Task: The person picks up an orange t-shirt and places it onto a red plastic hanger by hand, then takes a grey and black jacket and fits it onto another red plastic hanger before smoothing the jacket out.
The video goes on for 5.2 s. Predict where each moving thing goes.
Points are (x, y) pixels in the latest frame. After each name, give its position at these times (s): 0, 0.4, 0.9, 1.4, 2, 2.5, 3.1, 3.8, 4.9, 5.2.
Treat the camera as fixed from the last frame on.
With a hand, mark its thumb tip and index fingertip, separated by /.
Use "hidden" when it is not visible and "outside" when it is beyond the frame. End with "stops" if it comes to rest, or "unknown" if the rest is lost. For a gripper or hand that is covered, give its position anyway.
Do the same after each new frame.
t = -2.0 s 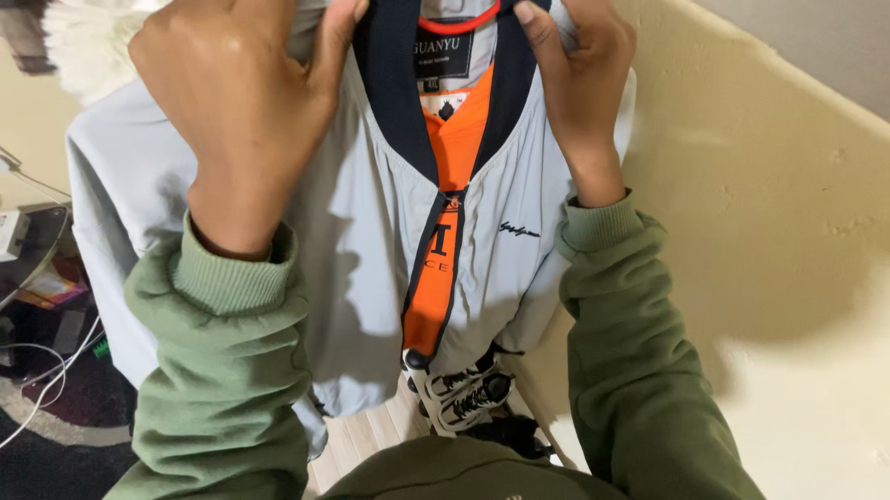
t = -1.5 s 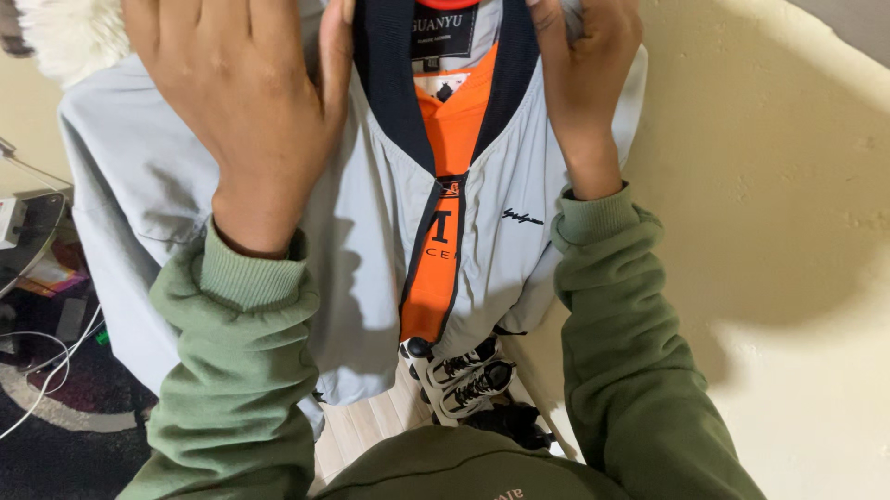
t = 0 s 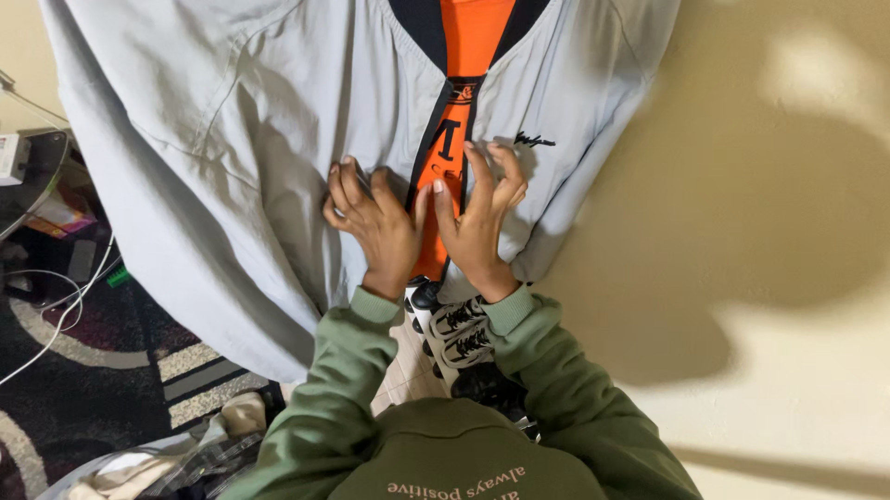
grey and black jacket: (396, 167) (404, 161) (413, 158) (414, 155) (418, 149) (420, 143) (409, 157) (406, 157) (387, 172) (394, 175)
left hand: (422, 182)/(384, 170) (444, 199)/(426, 175) (449, 205)/(440, 184) (436, 205)/(438, 174) (441, 123)/(430, 126) (451, 119)/(450, 99) (442, 119)/(441, 74) (414, 188)/(415, 144) (319, 207)/(310, 162) (322, 237)/(315, 193)
right hand: (439, 182)/(474, 141) (421, 173)/(441, 149) (447, 157)/(461, 147) (455, 152)/(464, 146) (470, 78)/(487, 66) (463, 88)/(467, 66) (463, 97)/(474, 61) (419, 189)/(417, 136) (353, 188)/(350, 136) (338, 214)/(329, 162)

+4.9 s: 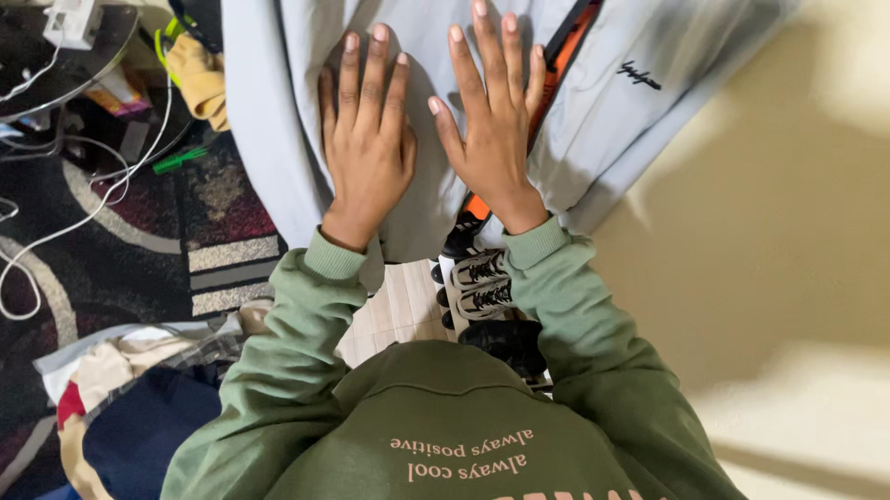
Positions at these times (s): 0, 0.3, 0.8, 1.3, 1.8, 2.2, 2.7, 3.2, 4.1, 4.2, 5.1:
grey and black jacket: (480, 90) (480, 97) (480, 99) (480, 98) (476, 93) (495, 94) (500, 88) (493, 76) (449, 78) (452, 78) (461, 86)
left hand: (395, 112)/(400, 58) (384, 147)/(390, 96) (375, 191)/(372, 146) (329, 115)/(259, 101) (300, 76)/(305, 80) (291, 75)/(290, 102) (304, 98)/(272, 90) (531, 133)/(526, 95) (467, 137)/(462, 130) (470, 143)/(464, 135) (462, 179)/(451, 174)
right hand: (437, 100)/(455, 35) (408, 125)/(417, 63) (416, 170)/(418, 118) (466, 124)/(471, 98) (526, 73)/(565, 49) (578, 65)/(579, 66) (554, 105)/(558, 95) (552, 129)/(601, 111) (609, 143)/(671, 152) (604, 141)/(666, 147) (527, 200)/(524, 198)

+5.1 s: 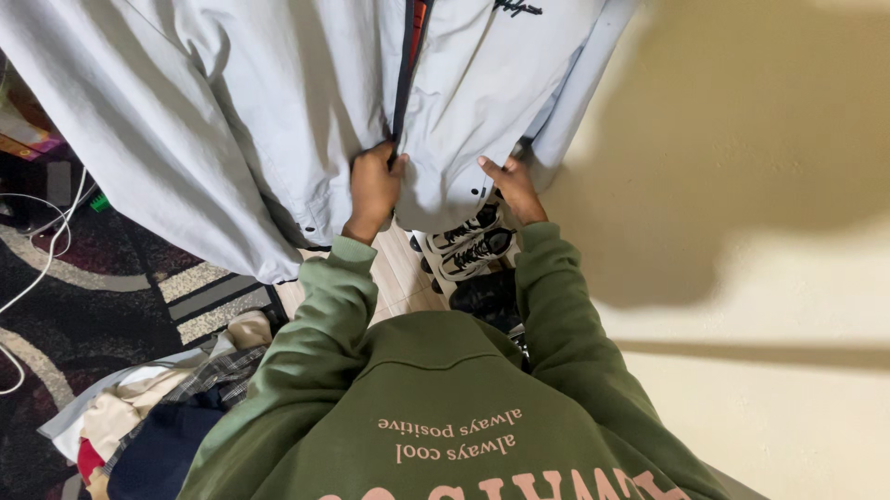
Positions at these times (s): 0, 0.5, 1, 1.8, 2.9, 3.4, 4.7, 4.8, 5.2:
grey and black jacket: (382, 58) (388, 66) (398, 75) (392, 75) (398, 80) (387, 70) (371, 50) (371, 50) (383, 42)
left hand: (407, 156)/(396, 154) (419, 181)/(408, 172) (407, 192)/(394, 185) (404, 222)/(392, 216) (399, 236)/(391, 234) (404, 203)/(402, 193) (397, 147)/(378, 101) (396, 153)/(377, 108) (408, 180)/(399, 134)
right hand: (483, 160)/(481, 159) (493, 169)/(489, 166) (488, 194)/(491, 187) (479, 211)/(484, 201) (474, 225)/(484, 217) (465, 192)/(491, 170) (400, 138)/(420, 81) (403, 145)/(418, 91) (420, 183)/(415, 139)

